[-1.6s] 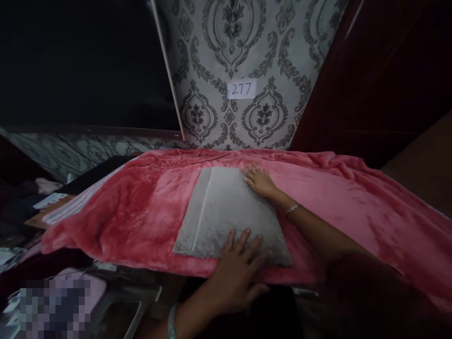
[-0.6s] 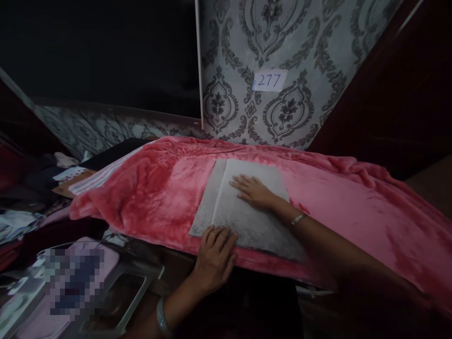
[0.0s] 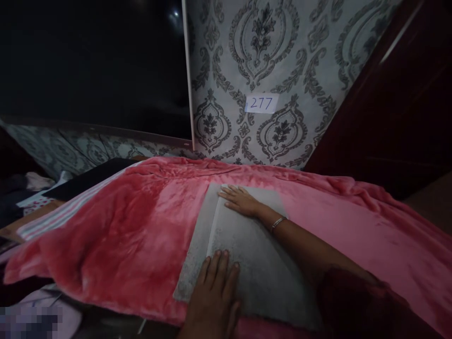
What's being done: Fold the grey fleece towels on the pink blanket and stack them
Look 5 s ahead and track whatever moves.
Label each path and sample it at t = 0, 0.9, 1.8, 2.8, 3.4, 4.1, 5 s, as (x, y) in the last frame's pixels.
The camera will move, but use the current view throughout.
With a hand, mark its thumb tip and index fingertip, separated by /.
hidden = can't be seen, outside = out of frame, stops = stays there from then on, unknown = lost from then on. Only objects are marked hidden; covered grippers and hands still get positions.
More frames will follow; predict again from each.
left hand: (230, 294)/(239, 268) (231, 308)/(229, 265) (219, 288)/(224, 259) (267, 200)/(269, 191) (290, 254)/(304, 241) (275, 210)/(280, 199) (233, 282)/(241, 252)
right hand: (224, 205)/(218, 194) (209, 208)/(201, 199) (243, 291)/(231, 251) (248, 313)/(232, 268) (266, 330)/(247, 278) (263, 319)/(247, 278) (282, 295)/(268, 263)

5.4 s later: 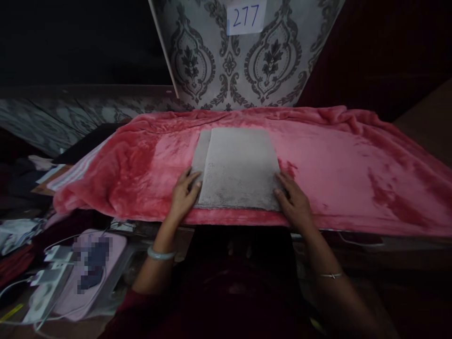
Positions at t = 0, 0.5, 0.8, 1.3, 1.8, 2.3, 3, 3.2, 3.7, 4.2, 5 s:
folded grey fleece towel: (236, 166) (236, 166) (237, 168) (236, 169) (234, 169) (233, 169) (241, 150) (254, 106) (244, 155) (241, 170) (242, 167)
left hand: (201, 181)/(201, 173) (205, 184)/(189, 163) (192, 182)/(187, 169) (186, 185)/(189, 176) (185, 187)/(187, 173) (185, 188)/(199, 175) (200, 157)/(205, 149) (184, 71)/(189, 59) (208, 85)/(210, 87) unknown
right hand: (275, 189)/(274, 173) (271, 188)/(276, 169) (283, 186)/(279, 170) (292, 183)/(275, 178) (287, 185)/(278, 174) (272, 197)/(271, 174) (295, 150)/(286, 144) (404, 40)/(362, 57) unknown

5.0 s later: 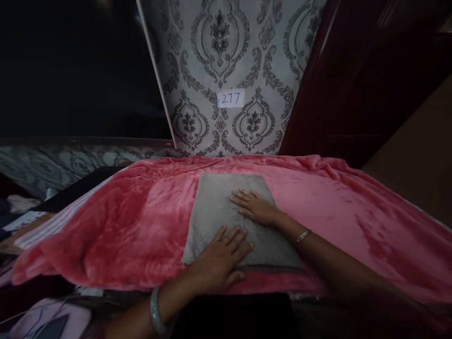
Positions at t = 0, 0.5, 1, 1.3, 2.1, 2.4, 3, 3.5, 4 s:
left hand: (244, 280)/(255, 247) (236, 269)/(245, 258) (219, 216)/(229, 212) (229, 196)/(234, 188) (232, 199)/(236, 190) (249, 186)/(254, 184) (248, 193)/(253, 189) (215, 241)/(213, 219) (172, 239)/(177, 227)
right hand: (237, 213)/(228, 200) (233, 228)/(223, 211) (235, 241)/(220, 228) (216, 249)/(205, 229) (239, 239)/(223, 220) (244, 210)/(237, 197) (257, 303)/(235, 263) (223, 199)/(220, 185) (197, 261)/(185, 244)

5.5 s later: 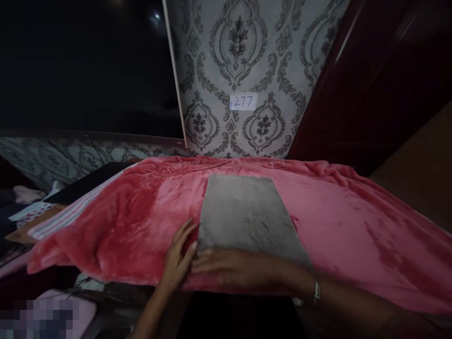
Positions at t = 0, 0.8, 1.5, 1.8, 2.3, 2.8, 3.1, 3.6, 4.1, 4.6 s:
left hand: (194, 242)/(196, 225) (203, 242)/(204, 227) (201, 237)/(200, 228) (202, 238)/(200, 228) (200, 238)/(198, 225) (200, 239)/(201, 228) (200, 239)/(201, 228) (196, 238)/(197, 226) (185, 236)/(187, 222) (196, 240)/(196, 226)

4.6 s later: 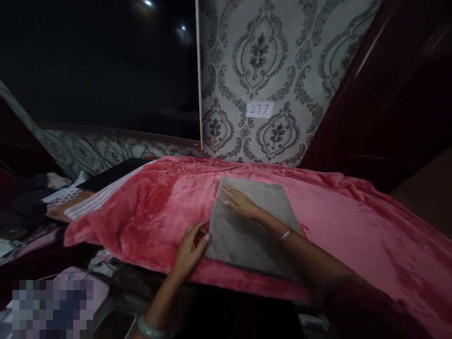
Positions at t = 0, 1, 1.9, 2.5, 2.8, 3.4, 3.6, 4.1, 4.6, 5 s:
left hand: (208, 234)/(208, 222) (214, 233)/(217, 219) (207, 238)/(203, 217) (220, 244)/(223, 231) (220, 242)/(224, 230) (222, 243)/(225, 231) (223, 243)/(226, 231) (217, 241)/(220, 226) (203, 234)/(201, 216) (186, 229)/(190, 218)
right hand: (221, 203)/(219, 189) (231, 209)/(221, 199) (211, 268)/(198, 244) (246, 215)/(241, 201) (257, 290)/(238, 260) (269, 220)/(263, 205) (276, 255)/(263, 232) (261, 254)/(248, 228) (235, 302)/(217, 271) (216, 243)/(211, 223)

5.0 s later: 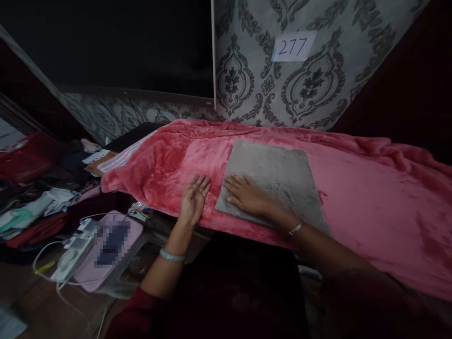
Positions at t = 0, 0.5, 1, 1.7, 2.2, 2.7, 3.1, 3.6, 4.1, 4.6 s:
left hand: (197, 184)/(200, 176) (197, 183)/(198, 175) (200, 180)/(201, 172) (247, 168)/(250, 162) (284, 164)/(285, 153) (282, 163)/(283, 152) (280, 163)/(280, 150) (279, 164)/(280, 151) (279, 186)/(289, 173) (242, 196)/(249, 185)
right hand: (224, 198)/(221, 182) (239, 188)/(233, 172) (240, 228)/(223, 209) (265, 199)/(257, 181) (267, 201)/(261, 184) (287, 216)/(266, 198) (283, 159)/(283, 149) (280, 177)/(285, 165) (290, 224)/(286, 201) (327, 198)/(324, 190)

